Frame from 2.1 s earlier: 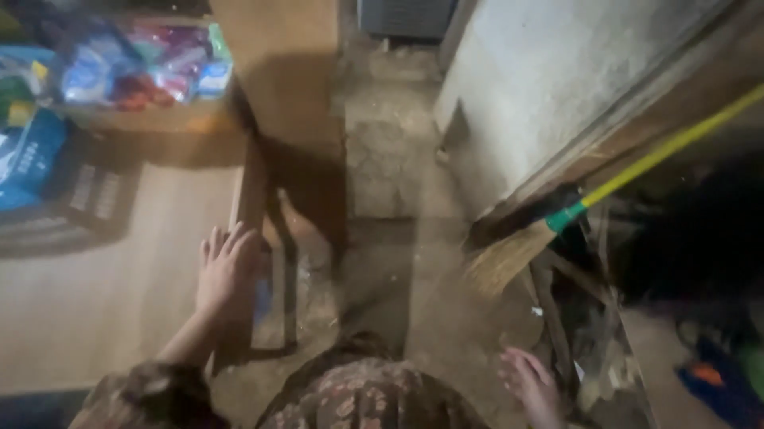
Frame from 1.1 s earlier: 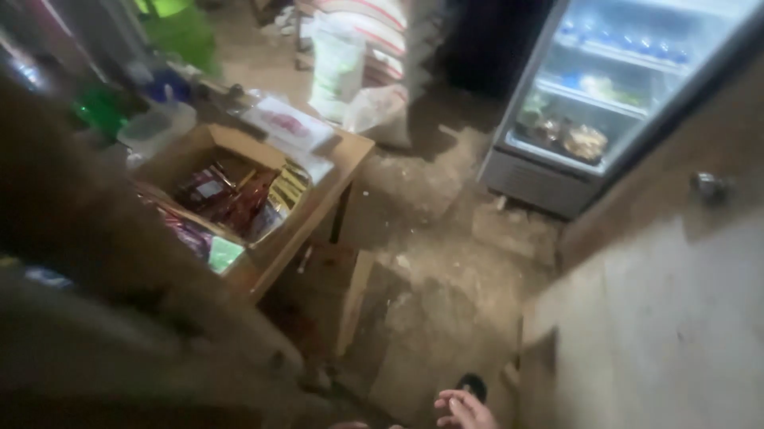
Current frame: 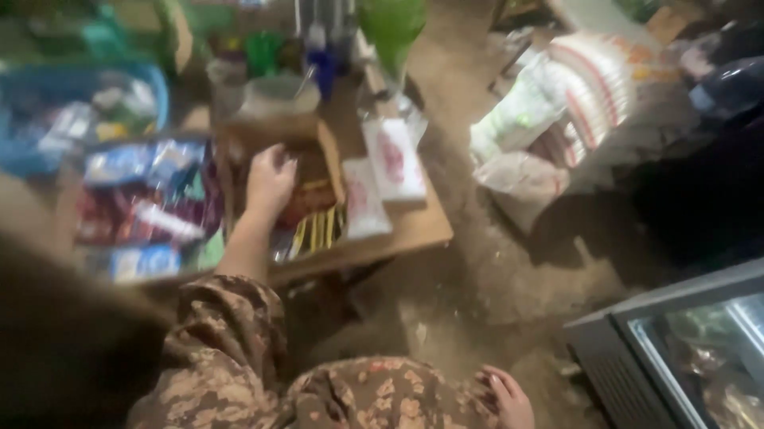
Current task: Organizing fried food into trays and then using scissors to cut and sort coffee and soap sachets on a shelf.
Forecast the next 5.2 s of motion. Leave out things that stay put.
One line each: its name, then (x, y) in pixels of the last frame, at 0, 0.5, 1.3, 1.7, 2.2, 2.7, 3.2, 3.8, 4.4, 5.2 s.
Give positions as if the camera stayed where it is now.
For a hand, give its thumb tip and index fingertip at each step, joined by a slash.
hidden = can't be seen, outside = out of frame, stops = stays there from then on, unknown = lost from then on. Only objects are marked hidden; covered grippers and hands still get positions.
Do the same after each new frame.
red coffee sachet bunch: hidden (275, 146) (412, 230) (390, 227) (426, 256) (511, 284) (538, 269) (462, 193) (392, 221) (424, 228)
left hand: (291, 161)/(283, 151) (275, 150)/(275, 137) (402, 224)/(415, 214) (367, 193)/(384, 189) (419, 235)/(429, 243) (524, 263)/(523, 274) (559, 265)/(548, 264) (471, 197)/(467, 197) (409, 194)/(401, 193) (437, 204)/(427, 201)

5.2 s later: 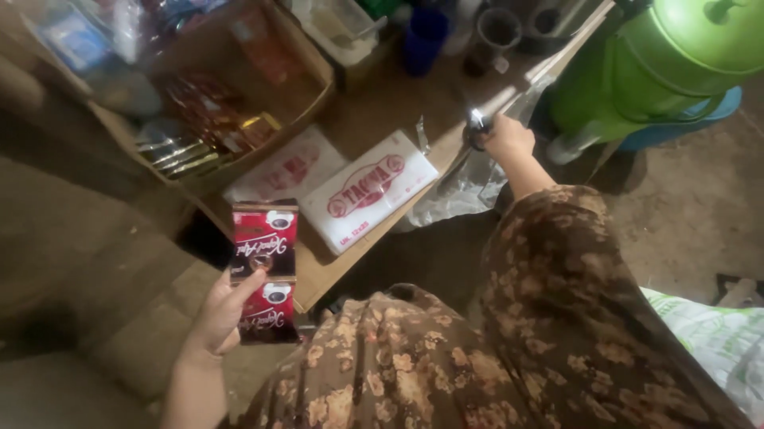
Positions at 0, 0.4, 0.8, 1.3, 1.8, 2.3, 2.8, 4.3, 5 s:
red coffee sachet bunch: (265, 272) (285, 249) (299, 242) (296, 243) (327, 221) (377, 221) (384, 225) (419, 253) (437, 253)
black-handled scissors: (475, 122) (486, 160) (457, 160) (514, 182) (514, 208) (456, 233) (462, 241) (491, 268) (499, 269)
left hand: (261, 270)/(267, 256) (282, 250)/(293, 242) (295, 241)/(306, 234) (286, 227)/(302, 224) (315, 211)/(330, 208) (357, 223)/(370, 216) (367, 226)/(381, 221) (410, 247)/(417, 235) (432, 246)/(436, 248)
right hand: (480, 136)/(494, 128) (477, 160)/(486, 167) (451, 177)/(468, 168) (494, 185)/(507, 190) (503, 206)/(507, 215) (475, 273)/(454, 261) (477, 287)/(467, 269) (506, 311)/(496, 294) (507, 305)/(505, 289)

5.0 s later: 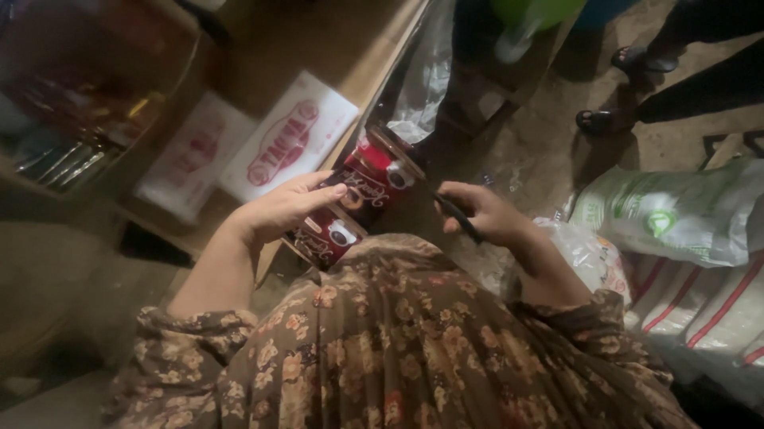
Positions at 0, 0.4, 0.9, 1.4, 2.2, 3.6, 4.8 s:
red coffee sachet bunch: (356, 197) (360, 194) (368, 200) (341, 163) (299, 156) (256, 179) (219, 201)
black-handled scissors: (434, 194) (433, 186) (429, 182) (447, 174) (407, 192) (340, 202) (278, 198)
left hand: (344, 190)/(357, 191) (351, 189)/(358, 199) (363, 192)/(371, 197) (334, 151)/(345, 154) (298, 175)/(297, 131) (253, 193)/(274, 162) (220, 217)/(232, 202)
right hand: (441, 230)/(443, 213) (443, 222)/(446, 211) (434, 216)/(439, 209) (443, 191)/(444, 197) (432, 207)/(417, 223) (354, 236)/(362, 225) (285, 228)/(294, 198)

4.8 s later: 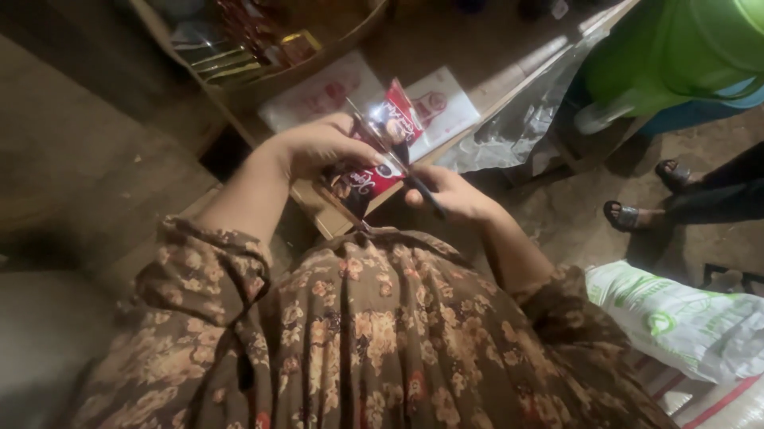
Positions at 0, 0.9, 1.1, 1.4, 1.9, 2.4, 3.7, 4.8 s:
red coffee sachet bunch: (377, 149) (371, 143) (386, 125) (413, 111) (372, 95) (389, 127) (382, 138) (369, 157)
black-handled scissors: (402, 168) (424, 107) (432, 107) (449, 110) (446, 169) (450, 159) (424, 165) (396, 144)
left hand: (378, 163)/(382, 154) (375, 107)/(382, 96) (373, 78)/(380, 67) (395, 143)/(399, 134) (368, 123)/(372, 80) (382, 143)/(400, 105) (376, 157)/(388, 119) (369, 161)/(377, 147)
right hand: (409, 196)/(405, 174) (393, 133)/(390, 125) (390, 130)/(404, 96) (440, 97)/(438, 87) (469, 197)/(442, 197) (470, 196)/(446, 190) (432, 197)/(432, 189) (400, 163)/(397, 160)

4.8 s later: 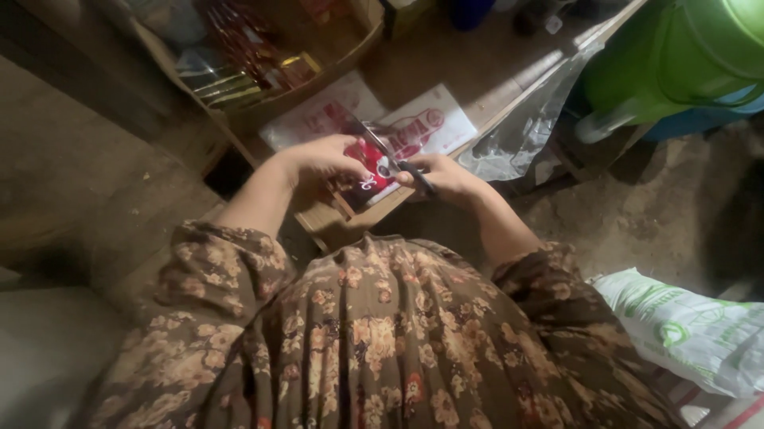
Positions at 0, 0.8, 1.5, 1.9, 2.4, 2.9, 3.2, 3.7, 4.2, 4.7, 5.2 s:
red coffee sachet bunch: (368, 173) (389, 67) (454, 90) (484, 91) (517, 93) (521, 100) (520, 106) (512, 112) (445, 136) (312, 175) (317, 179)
black-handled scissors: (395, 160) (436, 170) (480, 156) (507, 159) (539, 154) (551, 150) (561, 145) (551, 131) (499, 137) (421, 92) (434, 91)
left hand: (368, 177)/(376, 163) (376, 75)/(384, 66) (451, 97)/(438, 83) (482, 100)/(459, 80) (513, 105)/(492, 82) (519, 110)/(502, 90) (519, 115)/(501, 96) (509, 120)/(494, 103) (426, 122)/(444, 116) (279, 171)/(293, 165) (286, 174)/(298, 165)
right hand: (399, 178)/(397, 175) (431, 205)/(421, 200) (462, 180)/(455, 187) (491, 182)/(485, 193) (521, 171)/(513, 182) (541, 157)/(522, 174) (549, 148)/(522, 162) (539, 141)/(514, 157) (489, 146)/(484, 148) (434, 115)/(445, 84) (442, 106)/(454, 74)

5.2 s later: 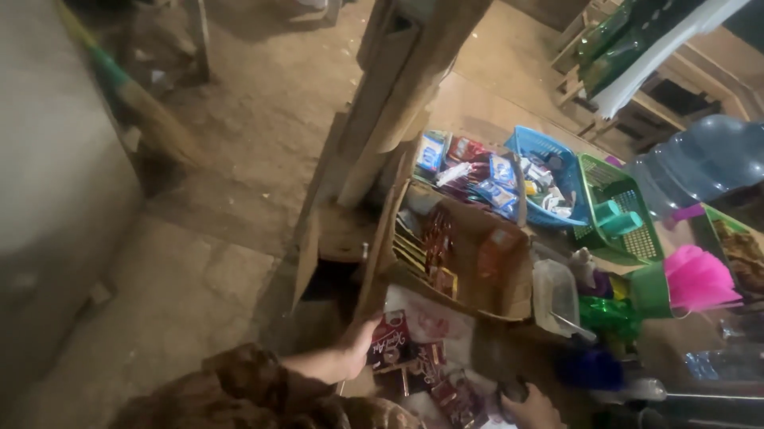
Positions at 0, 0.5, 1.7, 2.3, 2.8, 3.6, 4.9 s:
red coffee sachet bunch: (389, 341) (371, 332) (380, 321) (379, 325) (364, 316) (409, 329) (451, 378)
red coffee sachet: (456, 400) (456, 400) (462, 378) (445, 350) (421, 368) (491, 392) hidden
red coffee sachet: (423, 367) (423, 367) (423, 367) (423, 367) (423, 367) (473, 364) hidden
left hand: (378, 314)/(388, 318) (360, 308)/(374, 320) (367, 295)/(387, 303) (370, 302)/(383, 306) (360, 288)/(372, 295) (390, 293)/(418, 308) (447, 377)/(458, 356)
right hand: (503, 397)/(528, 386) (502, 391)/(518, 378) (468, 379)/(492, 372) (456, 359)/(466, 341) (416, 374)/(429, 346) (492, 388)/(495, 373) (473, 379)/(482, 374)

